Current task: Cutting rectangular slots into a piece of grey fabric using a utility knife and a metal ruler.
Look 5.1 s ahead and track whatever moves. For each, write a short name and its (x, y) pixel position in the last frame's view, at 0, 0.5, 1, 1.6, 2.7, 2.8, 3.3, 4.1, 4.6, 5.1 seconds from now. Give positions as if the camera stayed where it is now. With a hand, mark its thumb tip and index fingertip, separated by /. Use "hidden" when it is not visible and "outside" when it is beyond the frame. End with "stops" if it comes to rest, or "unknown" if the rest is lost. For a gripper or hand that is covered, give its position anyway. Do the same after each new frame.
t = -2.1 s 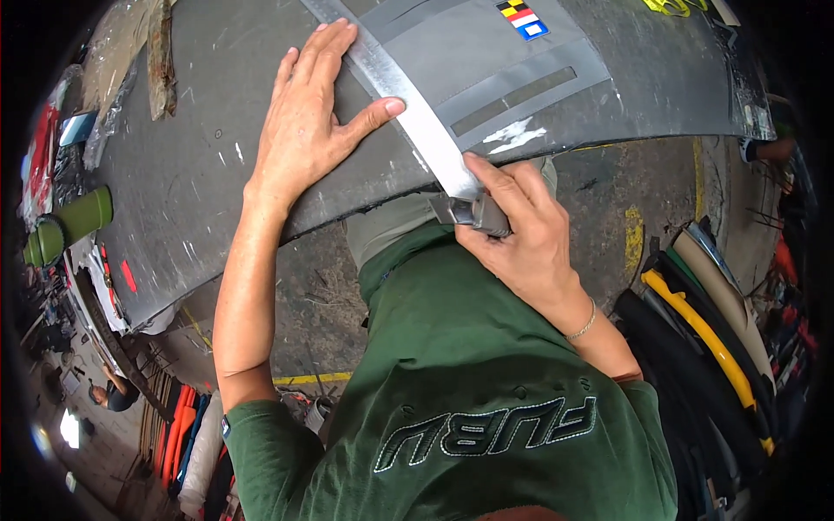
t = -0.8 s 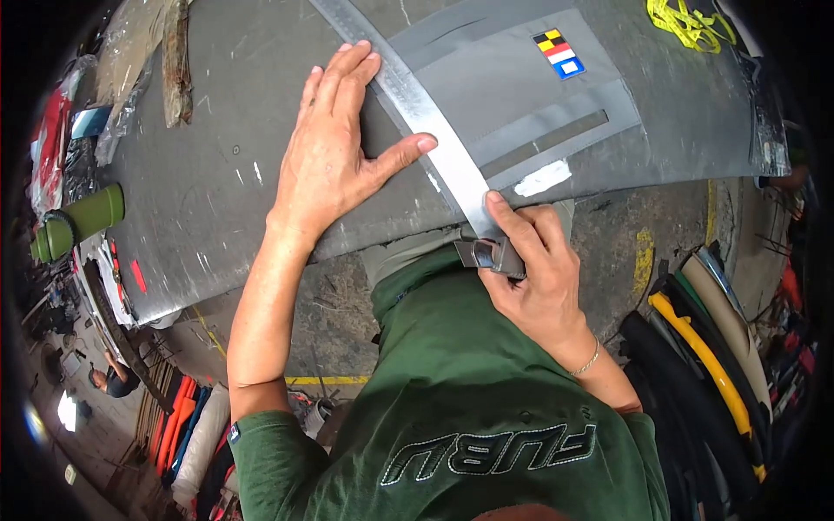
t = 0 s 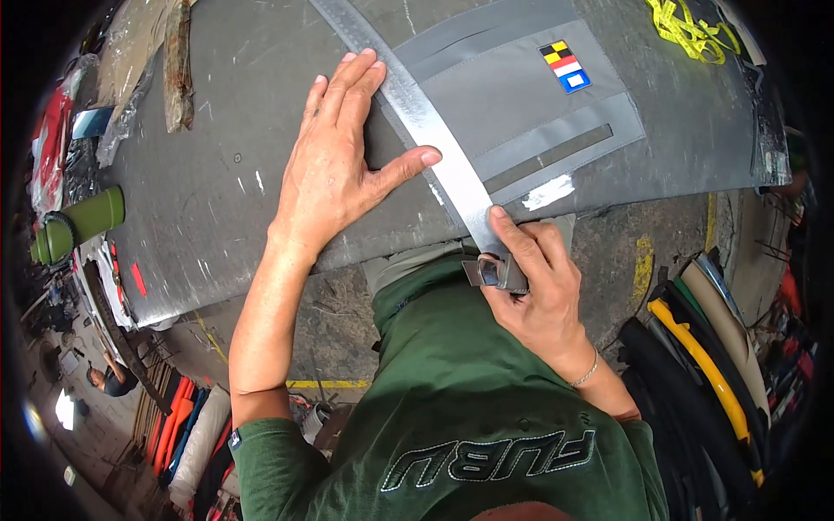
red and black utility knife: (503, 274) (504, 267) (499, 264) (502, 265) (579, 218) (574, 191) (455, 95) (446, 93) (440, 90) (445, 94)
right hand: (497, 265)/(499, 210) (502, 265)/(500, 208) (500, 268)/(494, 207) (503, 272)/(501, 206) (577, 246)/(593, 193) (577, 223)/(582, 166) (497, 134)/(461, 66) (491, 132)/(446, 68) stops

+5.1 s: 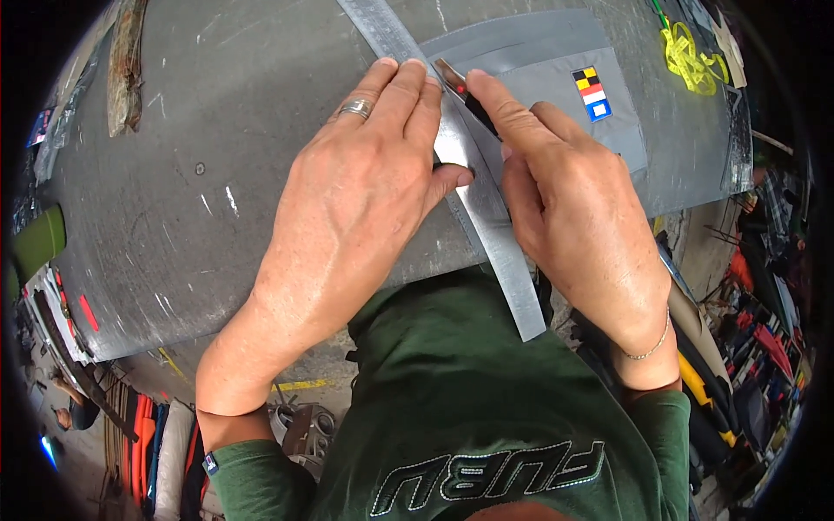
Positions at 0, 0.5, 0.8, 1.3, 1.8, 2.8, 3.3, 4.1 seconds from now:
metal ruler: (452, 133) (462, 152) stops
red and black utility knife: (477, 109) (661, 119) (585, 72) (481, 35) (416, 25) (421, 33) (425, 34) hidden
left hand: (461, 175)/(439, 90) (465, 170)/(436, 86) (458, 166)/(426, 84) (446, 166)/(413, 86) (456, 170)/(428, 86) unknown
right hand: (528, 159)/(485, 84) (690, 53)/(597, 3) outside unknown

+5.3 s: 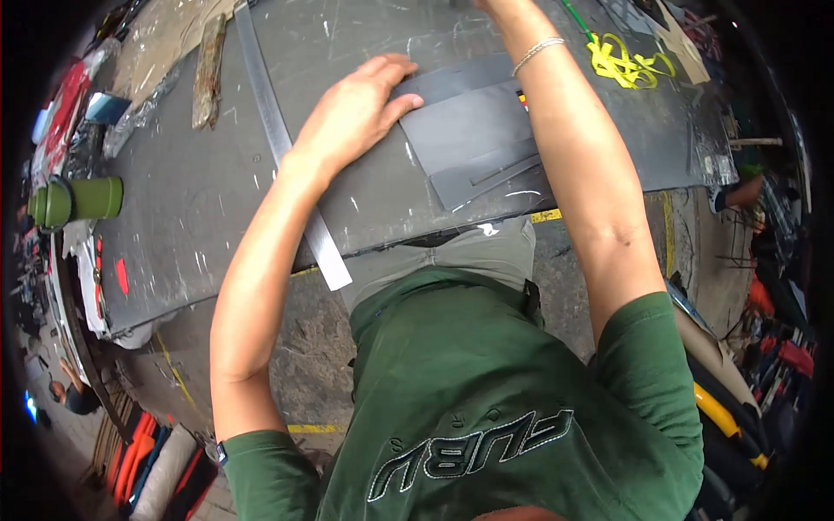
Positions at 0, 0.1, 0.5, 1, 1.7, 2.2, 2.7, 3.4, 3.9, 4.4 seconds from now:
red and black utility knife: hidden hidden (542, 12) (582, 37) stops
grey fabric panel with flag patch: (477, 130) (477, 130) (496, 128) (488, 132) (496, 143) (498, 129) (507, 132) (437, 157) (455, 164) (546, 53)
left hand: (423, 102)/(415, 69) (436, 95)/(429, 70) (435, 86)/(431, 73) (469, 95)/(463, 71) (471, 68)/(467, 59) outside (441, 97)/(442, 66) (356, 58)/(353, 49) (419, 80)/(403, 63) outside
right hand: outside outside (542, 22)/outside (510, 61)/(527, 57) (522, 66)/(527, 54) (574, 98)/(583, 76) (542, 220)/(555, 176) (493, 275)/(480, 250) (509, 231)/(496, 228) (542, 151)/(546, 132)

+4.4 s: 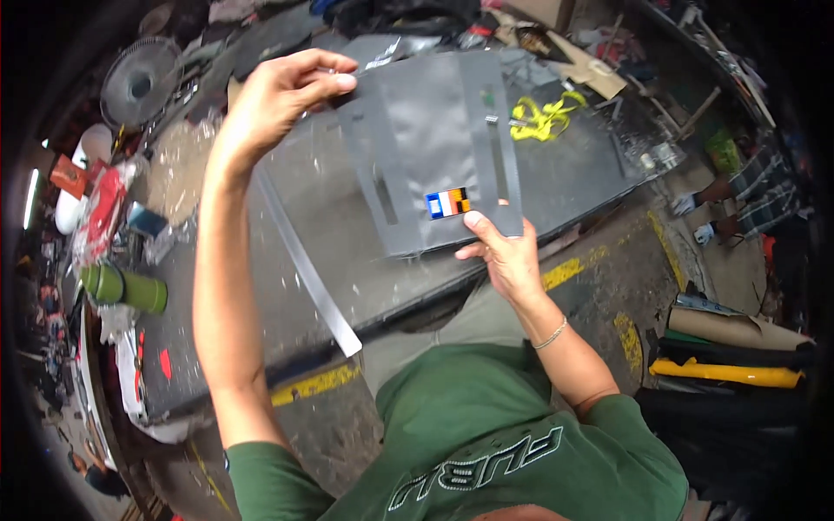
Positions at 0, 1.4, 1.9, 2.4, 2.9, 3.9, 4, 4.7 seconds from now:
grey fabric panel with flag patch: (433, 150) (376, 147) (390, 179) (388, 184) (368, 191) (390, 211) (393, 212) (421, 196)
left hand: (352, 82)/(355, 72) (324, 95)/(321, 105) (333, 146)/(342, 134) (318, 169)/(331, 160) (305, 163)/(318, 155) (338, 178)/(338, 160) (354, 177)/(352, 158) (369, 141)/(377, 120)
right hand: (476, 216)/(478, 201) (437, 99)/(429, 103) (434, 122)/(427, 113) (435, 112)/(427, 111) (410, 100)/(423, 88) (467, 274)/(455, 267) (454, 314)/(445, 309) (467, 281)/(461, 277)

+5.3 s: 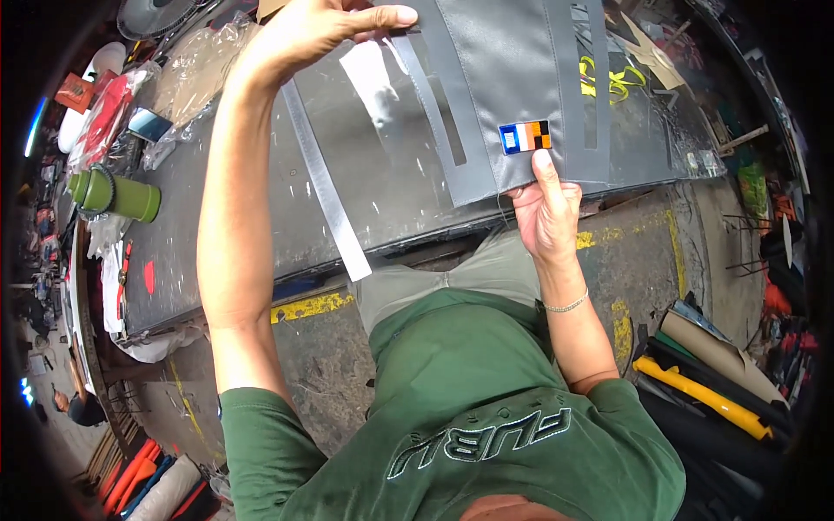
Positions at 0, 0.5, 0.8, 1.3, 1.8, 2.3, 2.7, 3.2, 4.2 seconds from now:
grey fabric panel with flag patch: (506, 85) (443, 157) (443, 157) (443, 157) (443, 157) (474, 190) (492, 199) (579, 68) (687, 16)
left hand: (406, 24)/(401, 20) (392, 129)/(381, 90) (385, 202)/(371, 143) (386, 217)/(363, 147) (392, 217)/(367, 145) (420, 240)/(395, 164) (430, 164)/(409, 133) outside unknown
right hand: (550, 154)/(533, 128) (516, 244)/(517, 246) (532, 234)/(537, 222) (526, 217)/(534, 184) (524, 230)/(540, 189) (529, 268)/(520, 283) (525, 259)/(515, 269) (591, 181)/(571, 181) (671, 143)/(661, 133)

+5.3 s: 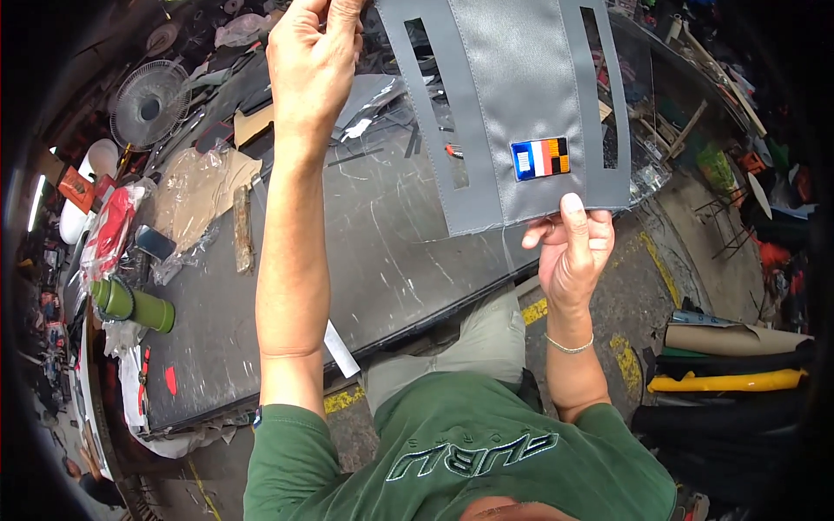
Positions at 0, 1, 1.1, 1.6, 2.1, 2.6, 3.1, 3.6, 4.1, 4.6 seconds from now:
grey fabric panel with flag patch: (516, 94) (497, 104) (491, 112) (465, 132) (429, 231) stops
left hand: outside/(373, 4) (378, 5)/(384, 24) (376, 21)/(384, 38) (351, 42)/(359, 58) (379, 191)/(368, 190) (381, 207)/(377, 188) (382, 213)/(375, 190) (379, 210)/(373, 188) (371, 205)/(371, 189) unknown
right hand: (579, 199)/(570, 185) (551, 198)/(542, 191) (546, 199)/(537, 193) (496, 212)/(501, 194) (475, 320)/(468, 301) (425, 333)/(420, 307) (430, 342)/(426, 318) (429, 344)/(420, 319) (424, 341)/(417, 315) (428, 329)/(422, 295)

